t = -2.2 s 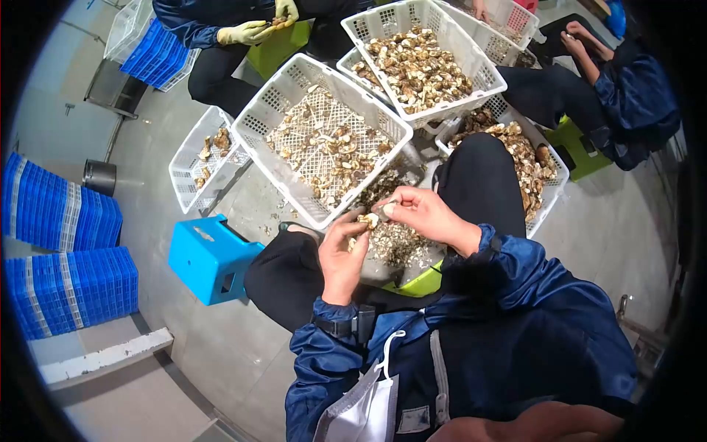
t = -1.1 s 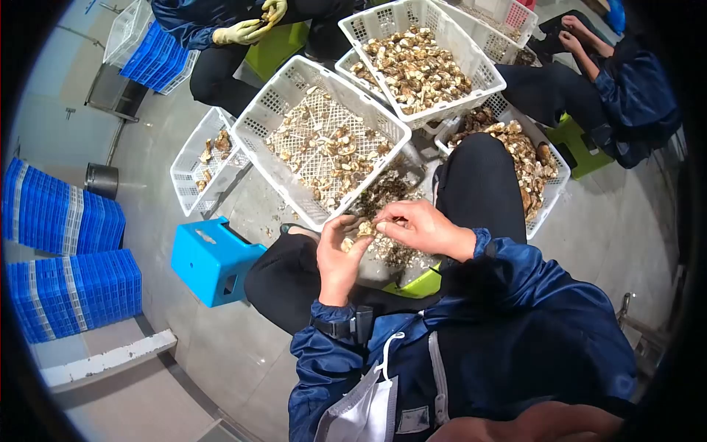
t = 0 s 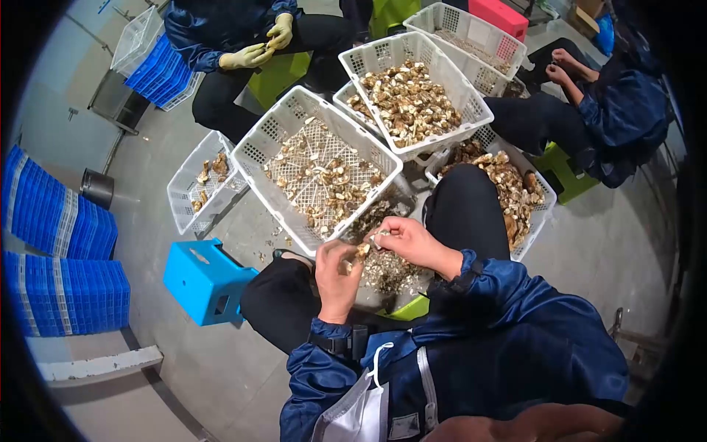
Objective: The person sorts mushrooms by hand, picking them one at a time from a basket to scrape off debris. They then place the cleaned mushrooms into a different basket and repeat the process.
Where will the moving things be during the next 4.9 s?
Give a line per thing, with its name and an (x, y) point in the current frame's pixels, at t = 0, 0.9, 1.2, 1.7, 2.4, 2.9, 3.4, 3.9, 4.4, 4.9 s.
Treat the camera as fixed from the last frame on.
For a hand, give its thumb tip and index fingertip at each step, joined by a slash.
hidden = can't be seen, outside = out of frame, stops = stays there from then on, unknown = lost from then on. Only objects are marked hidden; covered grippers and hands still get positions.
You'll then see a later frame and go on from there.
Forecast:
small pale mushroom piece: (362, 251) (360, 249) (364, 249) (366, 251) (350, 246) (356, 234) hidden hidden hidden hidden
round tan mushroom cap: hidden hidden hidden hidden hidden hidden hidden (343, 244) (344, 238) (356, 237)
left hand: (359, 262)/(352, 249) (355, 260)/(350, 248) (358, 262)/(361, 256) (360, 265)/(365, 259) (355, 254)/(340, 242) (356, 236)/(352, 231) (325, 170)/(348, 169) (344, 244)/(341, 221) (345, 246)/(337, 217) (342, 234)/(349, 225)
right hand: (375, 239)/(377, 243) (371, 242)/(373, 244) (375, 241)/(373, 242) (376, 241)/(382, 248) (378, 233)/(384, 238) (387, 236)/(385, 230) (406, 232)/(405, 223) (386, 240)/(385, 232) (377, 240)/(377, 233) (378, 241)/(378, 235)

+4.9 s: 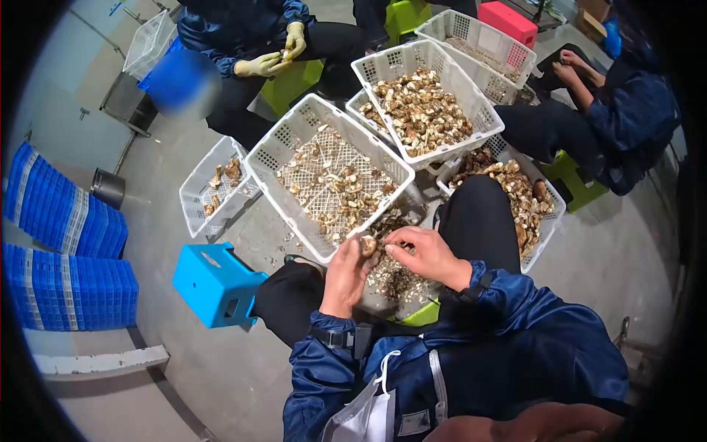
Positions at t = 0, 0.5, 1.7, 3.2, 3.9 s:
brown and white mushroom piece: hidden hidden hidden (337, 190) (368, 250)
left hand: (355, 242)/(362, 233) (383, 193)/(373, 181) (350, 174)/(349, 168) (332, 183)/(338, 178) (371, 263)/(359, 241)
right hand: (390, 250)/(390, 244) (405, 286)/(408, 283) (427, 254)/(421, 247) (415, 266)/(411, 263) (384, 240)/(380, 236)

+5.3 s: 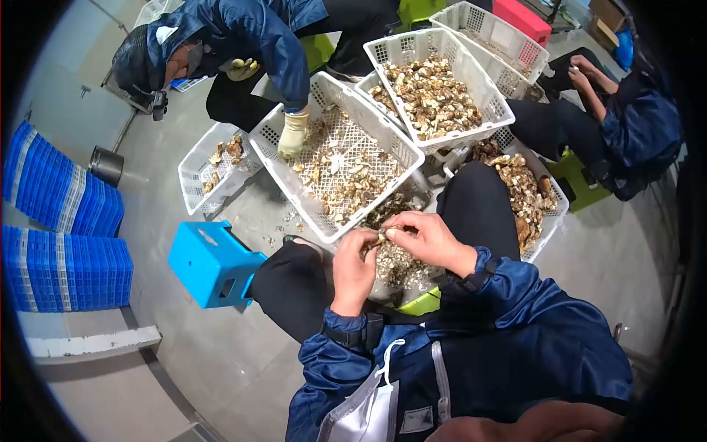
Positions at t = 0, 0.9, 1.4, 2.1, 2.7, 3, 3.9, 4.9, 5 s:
left hand: (375, 247)/(373, 238) (370, 249)/(376, 240) (372, 253)/(382, 244) (376, 245)/(372, 230) (375, 250)/(374, 236) (376, 251)/(374, 235) (369, 235)/(384, 235) (378, 240)/(388, 238) (372, 236)/(389, 241)
right hand: (393, 229)/(392, 227) (393, 233)/(395, 232) (393, 232)/(396, 235) (395, 228)/(395, 229) (393, 236)/(391, 234) (394, 240)/(395, 241) (393, 237)/(396, 233) stops

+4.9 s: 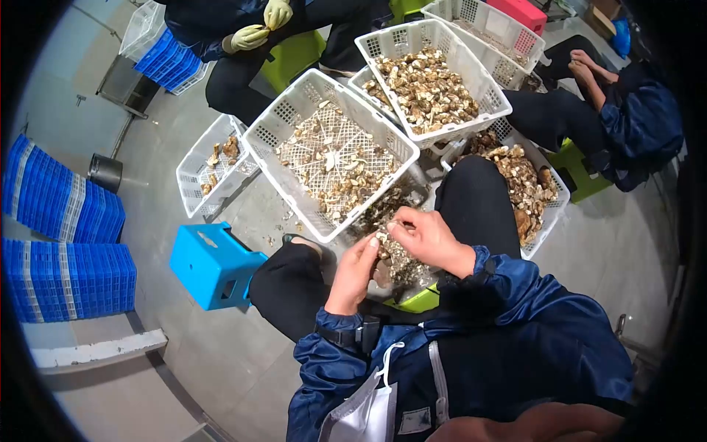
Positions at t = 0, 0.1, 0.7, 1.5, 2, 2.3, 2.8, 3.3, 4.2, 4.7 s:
long white mushroom slice: (331, 160) (331, 160) (331, 160) (331, 160) (331, 160) (327, 158) (366, 169) (382, 245) hidden hidden
small brown mushroom piece: hidden hidden hidden hidden hidden hidden hidden hidden (298, 165) (335, 160)
left hand: (372, 239)/(384, 236) (367, 234)/(384, 238) (374, 238)/(381, 229) (376, 133)/(360, 121) (326, 163)/(320, 163) (335, 165)/(321, 161) (365, 175)/(368, 166) (378, 252)/(380, 241) (304, 165)/(297, 164) (339, 156)/(339, 157)
right hand: (390, 230)/(395, 228) (388, 232)/(391, 227) (390, 239)/(387, 231) (421, 234)/(415, 226) (425, 208)/(426, 204) (425, 200)/(423, 198) (426, 208)/(425, 202) (409, 236)/(407, 230) (420, 219)/(417, 216) (419, 232)/(413, 233)

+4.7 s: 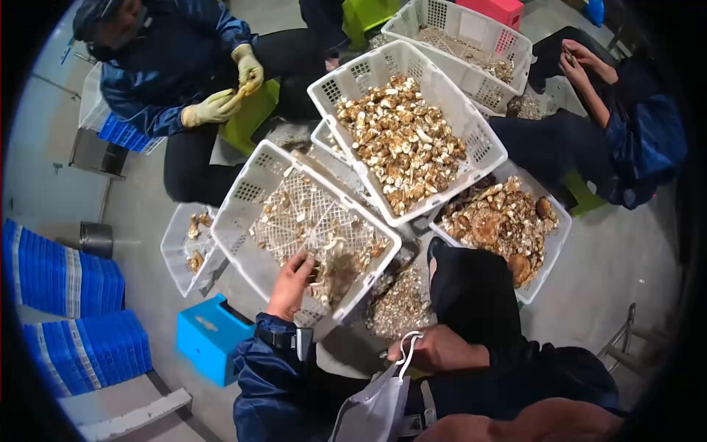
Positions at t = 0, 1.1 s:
small brown mushroom piece: (308, 263) (366, 378)
left hand: (310, 261)/(311, 255) (377, 378)/(368, 361)
right hand: (402, 360)/(397, 356) (378, 384)/(377, 375)

